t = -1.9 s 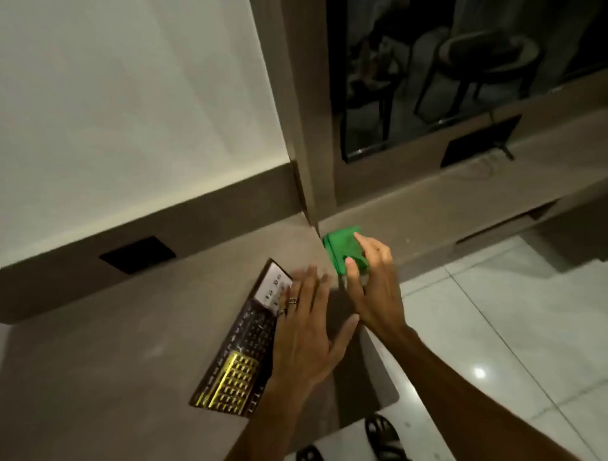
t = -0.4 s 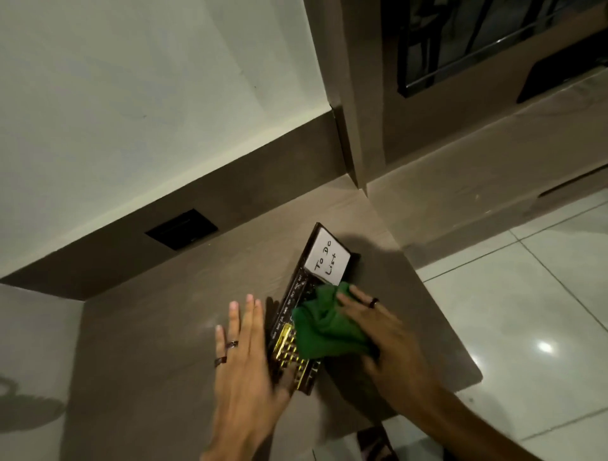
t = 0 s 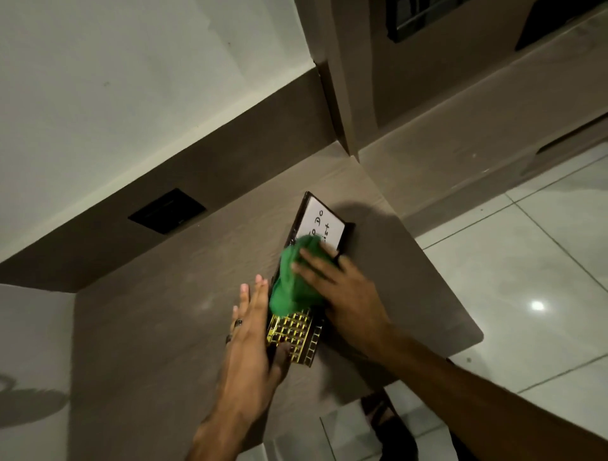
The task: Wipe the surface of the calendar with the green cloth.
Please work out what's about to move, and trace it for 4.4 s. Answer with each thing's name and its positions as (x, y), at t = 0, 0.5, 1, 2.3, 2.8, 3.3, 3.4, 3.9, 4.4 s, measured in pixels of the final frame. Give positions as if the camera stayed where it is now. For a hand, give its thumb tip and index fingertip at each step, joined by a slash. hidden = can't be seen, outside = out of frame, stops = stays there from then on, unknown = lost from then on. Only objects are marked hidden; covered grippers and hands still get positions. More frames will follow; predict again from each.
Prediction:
green cloth: (298, 276) (317, 283) (295, 313) (317, 300) (339, 241) (342, 222) (340, 220) (322, 343) (288, 299)
brown and gold desk calendar: (304, 280) (304, 280) (308, 267) (302, 278) (301, 276) (302, 274) (301, 275) (298, 276) (293, 277)
left hand: (286, 342)/(261, 277) (286, 345)/(257, 281) (289, 348)/(263, 275) (284, 341)/(265, 279) (283, 339)/(265, 276) (285, 333)/(265, 273) (285, 335)/(264, 273) (293, 336)/(246, 278) (294, 337)/(260, 297)
right hand: (327, 297)/(295, 264) (337, 316)/(311, 269) (321, 334)/(284, 307) (349, 327)/(318, 289) (359, 273)/(343, 230) (367, 234)/(346, 199) (365, 240)/(349, 202) (346, 356)/(322, 308) (320, 322)/(284, 283)

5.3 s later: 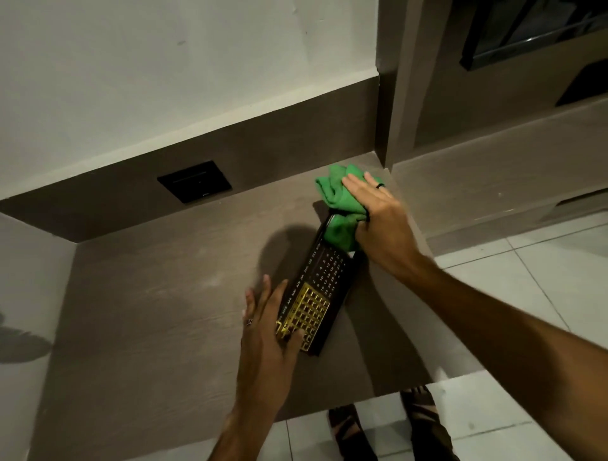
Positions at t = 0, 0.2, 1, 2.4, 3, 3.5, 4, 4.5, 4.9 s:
green cloth: (344, 204) (333, 285) (331, 272) (381, 209) (385, 203) (389, 221) (397, 223) (329, 364) (330, 267)
right hand: (365, 219)/(350, 173) (344, 314)/(331, 271) (347, 295)/(333, 255) (406, 240)/(399, 194) (396, 242)/(407, 195) (409, 247)/(401, 207) (416, 246)/(396, 220) (339, 400)/(316, 391) (365, 307)/(344, 260)

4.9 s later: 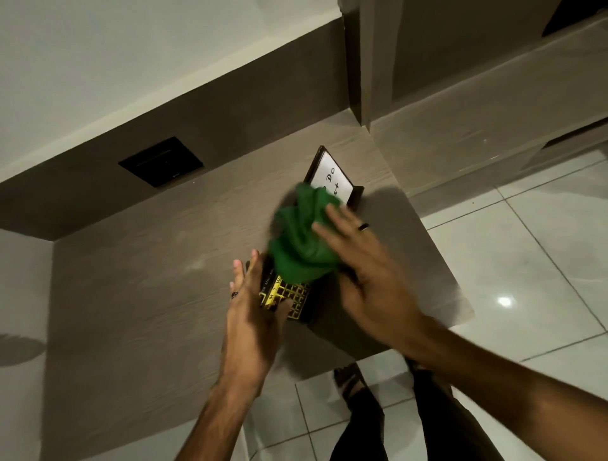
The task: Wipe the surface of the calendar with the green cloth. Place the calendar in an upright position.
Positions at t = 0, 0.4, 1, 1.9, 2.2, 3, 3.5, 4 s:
green cloth: (304, 235) (288, 274) (313, 211) (307, 335) (342, 331) (412, 153) (402, 148) (410, 144)
left hand: (288, 303)/(264, 248) (273, 306)/(253, 256) (290, 303)/(263, 245) (285, 308)/(260, 253) (293, 300)/(248, 250) (423, 262)/(395, 216) (421, 259)/(395, 215) (382, 277)/(367, 227)
right hand: (344, 271)/(317, 226) (317, 309)/(274, 281) (339, 234)/(312, 202) (320, 368)/(293, 341) (372, 325)/(335, 298) (427, 179)/(418, 142) (412, 186)/(403, 146) (363, 215)/(352, 164)

